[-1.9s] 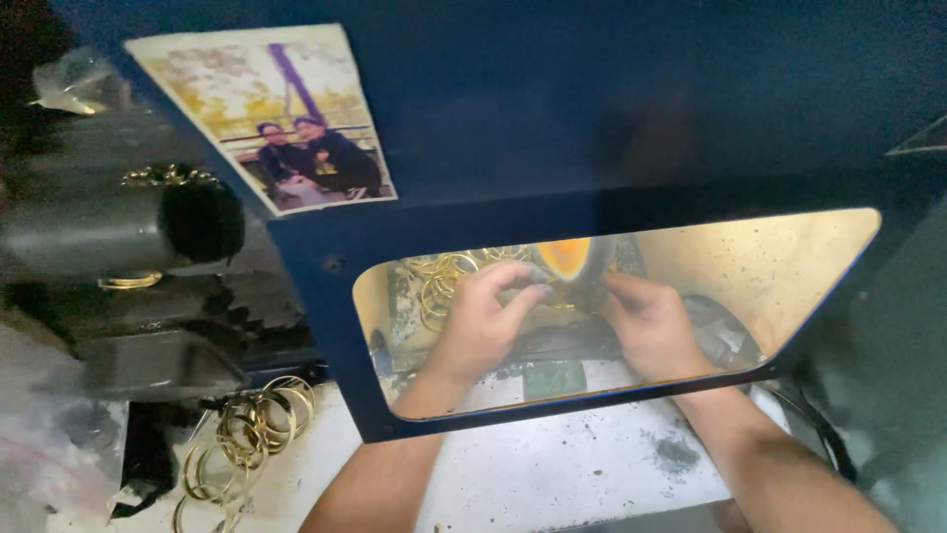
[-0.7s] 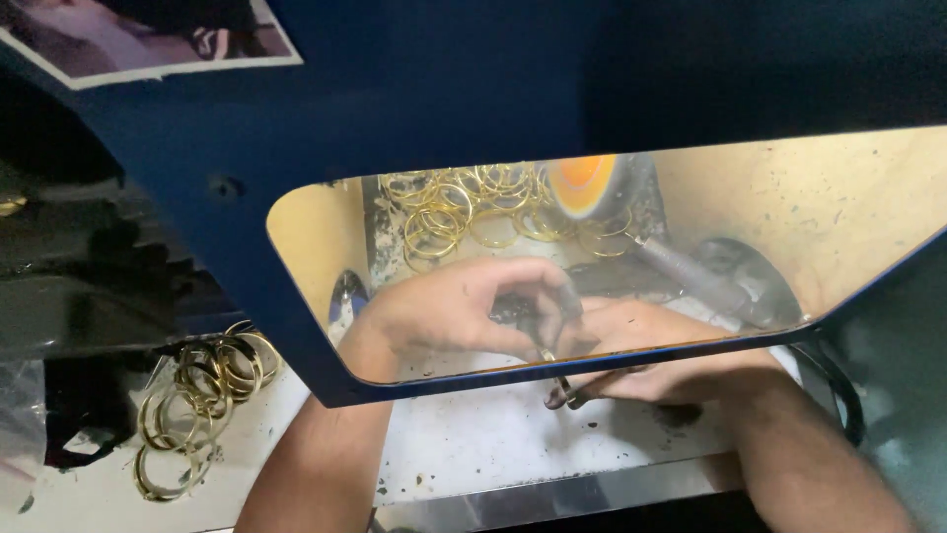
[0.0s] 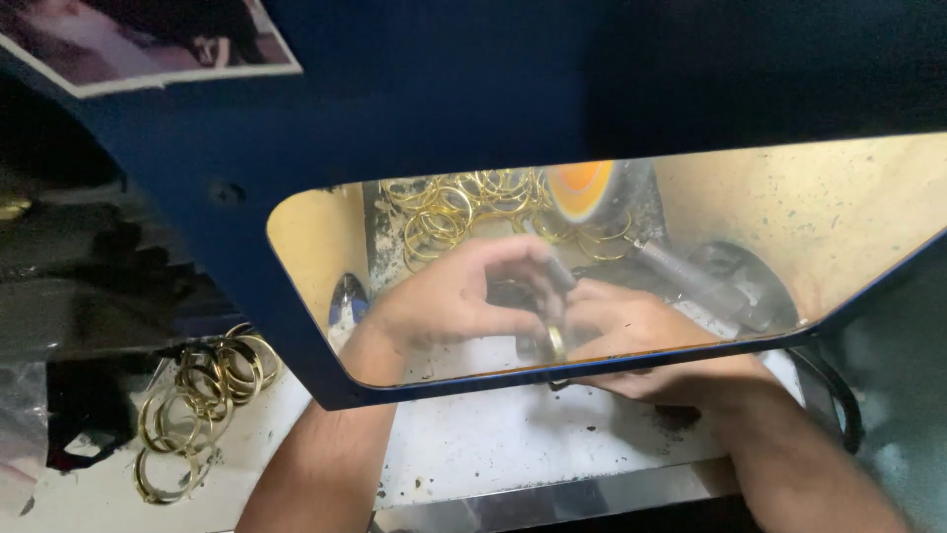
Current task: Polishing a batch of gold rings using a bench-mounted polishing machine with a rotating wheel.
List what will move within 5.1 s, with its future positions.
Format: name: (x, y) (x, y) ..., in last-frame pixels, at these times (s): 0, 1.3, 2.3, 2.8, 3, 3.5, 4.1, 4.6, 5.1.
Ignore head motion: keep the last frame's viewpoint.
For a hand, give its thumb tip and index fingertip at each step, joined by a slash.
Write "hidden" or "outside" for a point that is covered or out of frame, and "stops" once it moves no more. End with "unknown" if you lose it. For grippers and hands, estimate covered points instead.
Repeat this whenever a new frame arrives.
gold bangle ring: (555, 346) (569, 263) (573, 256) (576, 255) (577, 248) (571, 255) (562, 288) (518, 266) (522, 269)
green polishing compound block: (560, 347) (560, 347) (560, 347) (560, 347) (560, 347) (560, 347) (560, 347) (561, 341) (557, 244)
left hand: (560, 341)/(581, 287) (560, 263)/(557, 288) (554, 263)/(571, 278) (564, 270)/(572, 285) (570, 270)/(581, 287) (570, 265)/(575, 276) (546, 292)/(552, 272) (542, 283)/(537, 264) (526, 274)/(523, 260)
right hand: (558, 371)/(573, 382) (575, 281)/(559, 270) (563, 277)/(549, 270) (573, 267)/(570, 255) (578, 268)/(575, 255) (572, 254)/(572, 246) (592, 304)/(585, 304) (527, 359)/(502, 272) (547, 263)/(551, 238)

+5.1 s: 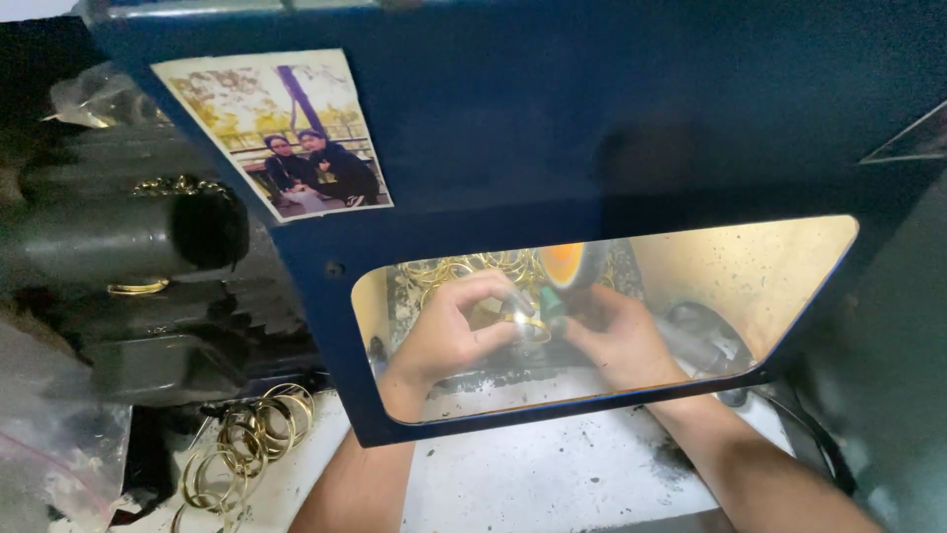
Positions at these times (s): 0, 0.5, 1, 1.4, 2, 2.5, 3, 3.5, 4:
gold bangle ring: (524, 324) (524, 320) (536, 318) (565, 307) (563, 303) (561, 315) (563, 303) (557, 305) (552, 417)
green polishing compound block: (552, 303) (592, 294) (567, 376) stops
left hand: (527, 328)/(524, 316) (525, 322)/(526, 314) (539, 327)/(541, 315) (542, 305)/(548, 295) (533, 295)/(539, 283) (537, 309)/(543, 298) (536, 295)/(539, 288) (530, 296)/(533, 289) (538, 412)/(556, 380)
right hand: (545, 320)/(548, 300) (588, 308)/(594, 283) (553, 334)/(554, 308) (586, 309)/(576, 288) (573, 301)/(569, 283) (583, 318)/(580, 307) (587, 304)/(575, 290) (570, 304)/(566, 307) (565, 462)/(584, 455)

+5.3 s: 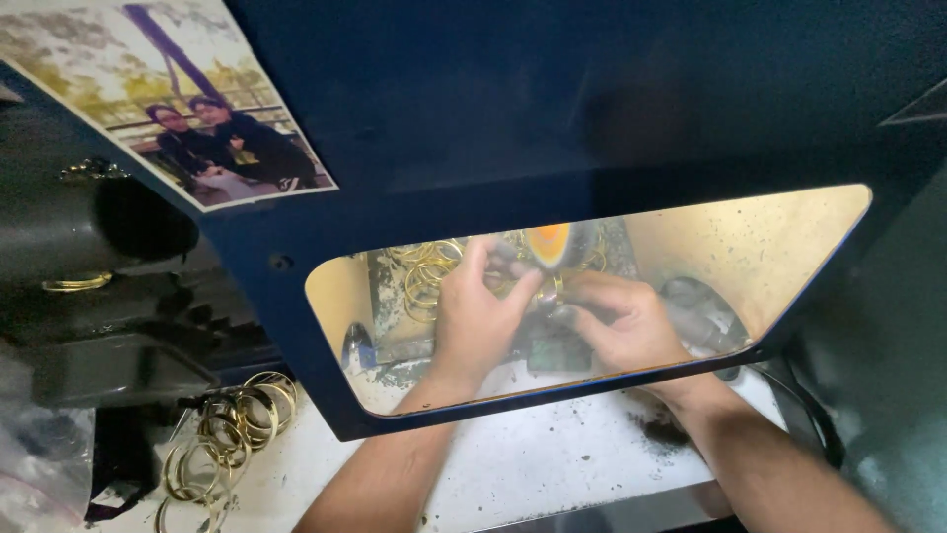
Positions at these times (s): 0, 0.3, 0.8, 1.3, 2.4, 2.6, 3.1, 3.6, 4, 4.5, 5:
gold bangle ring: (556, 292) (559, 289) (560, 297) (558, 290) (552, 297) (552, 291) (545, 284) (550, 368) (551, 375) (552, 289) (553, 282)
left hand: (538, 278)/(515, 255) (538, 283)/(517, 269) (542, 282)/(518, 271) (543, 284)/(526, 276) (541, 293)/(534, 274) (525, 297)/(537, 279) (518, 266)/(527, 263) (534, 379)/(549, 347) (537, 378)/(550, 353) (529, 285)/(539, 266) (519, 270)/(531, 260)
right hand: (563, 306)/(548, 301) (556, 294)/(546, 288) (554, 313)/(546, 297) (547, 306)/(543, 291) (562, 328)/(549, 314) (584, 299)/(566, 287) (567, 280)/(563, 265) (584, 386)/(569, 383) (582, 396)/(560, 390) (579, 290)/(567, 270) (567, 278)/(556, 267)

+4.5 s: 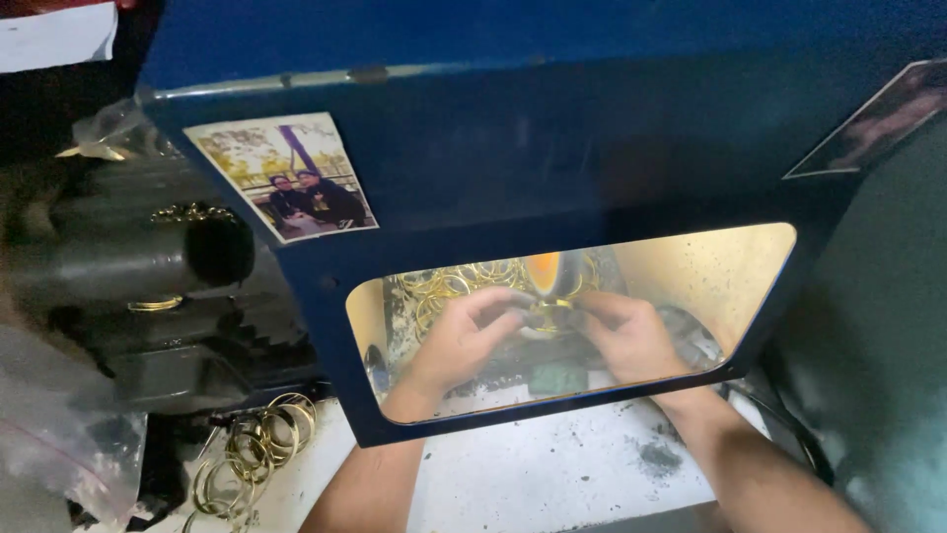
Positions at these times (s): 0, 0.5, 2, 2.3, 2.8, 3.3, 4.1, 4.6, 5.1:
left hand: (527, 312)/(536, 295) (518, 299)/(529, 290) (528, 300)/(534, 291) (528, 303)/(536, 296) (517, 309)/(528, 297) (514, 294)/(530, 294) (548, 335)/(543, 311) (528, 311)/(533, 304) (522, 294)/(532, 295)
right hand: (575, 318)/(564, 300) (563, 307)/(553, 297) (584, 299)/(577, 289) (585, 300)/(573, 290) (570, 312)/(562, 300) (556, 293)/(553, 311) (534, 335)/(540, 324) (565, 311)/(558, 291) (562, 306)/(557, 289)

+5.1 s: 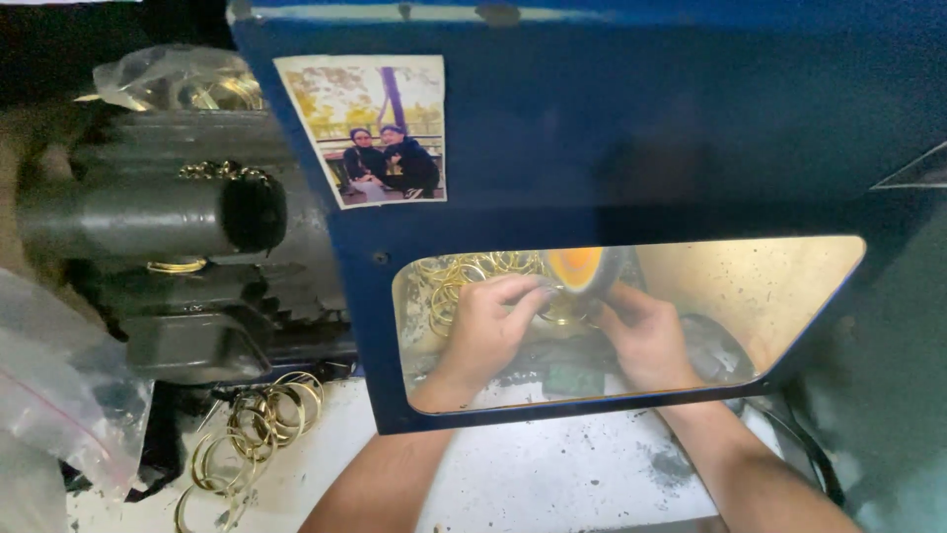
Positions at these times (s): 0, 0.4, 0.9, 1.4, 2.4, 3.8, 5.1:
gold bangle ring: (571, 308) (568, 344) (570, 402) (578, 322) (565, 307) (576, 322) (571, 320)
left hand: (546, 289)/(556, 292) (550, 342)/(561, 335) (556, 402)/(569, 382) (557, 319)/(565, 304) (544, 298)/(548, 287) (561, 303)/(557, 301) (560, 297)/(556, 292)
right hand: (583, 305)/(577, 287) (593, 356)/(587, 343) (610, 438)/(576, 415) (598, 335)/(586, 316) (577, 324)/(562, 304) (603, 340)/(571, 323) (597, 352)/(571, 327)

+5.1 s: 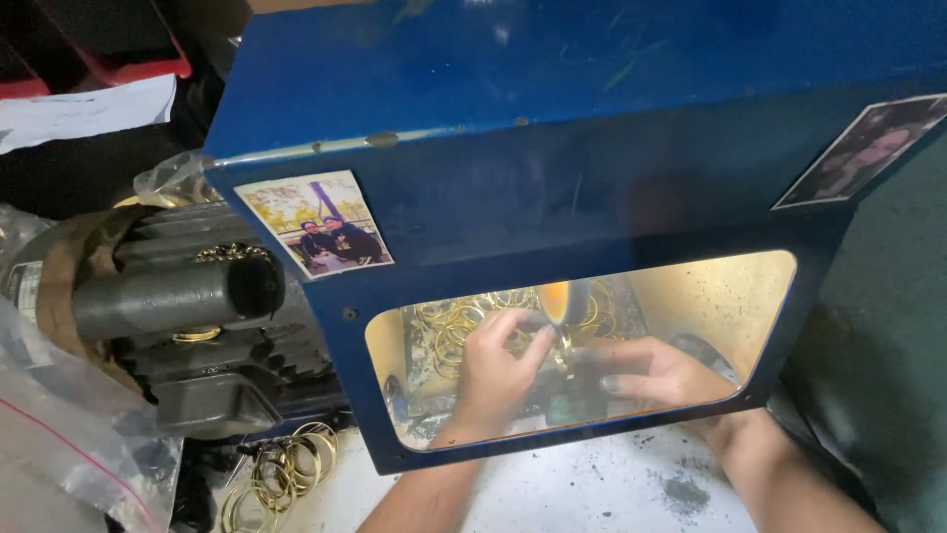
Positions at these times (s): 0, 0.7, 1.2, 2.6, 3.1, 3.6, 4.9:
gold bangle ring: (565, 352) (567, 352) (571, 350) (565, 351) (568, 345) (557, 383) (582, 442)
left hand: (552, 332)/(547, 327) (558, 337)/(548, 324) (556, 331)/(550, 322) (553, 335)/(549, 323) (547, 342)/(551, 331) (547, 395)/(551, 371) (578, 438)/(585, 385)
right hand: (595, 382)/(568, 359) (590, 383)/(567, 349) (592, 369)/(567, 350) (580, 375)/(555, 355) (578, 347)/(571, 324) (588, 395)/(575, 390) (619, 471)/(632, 480)

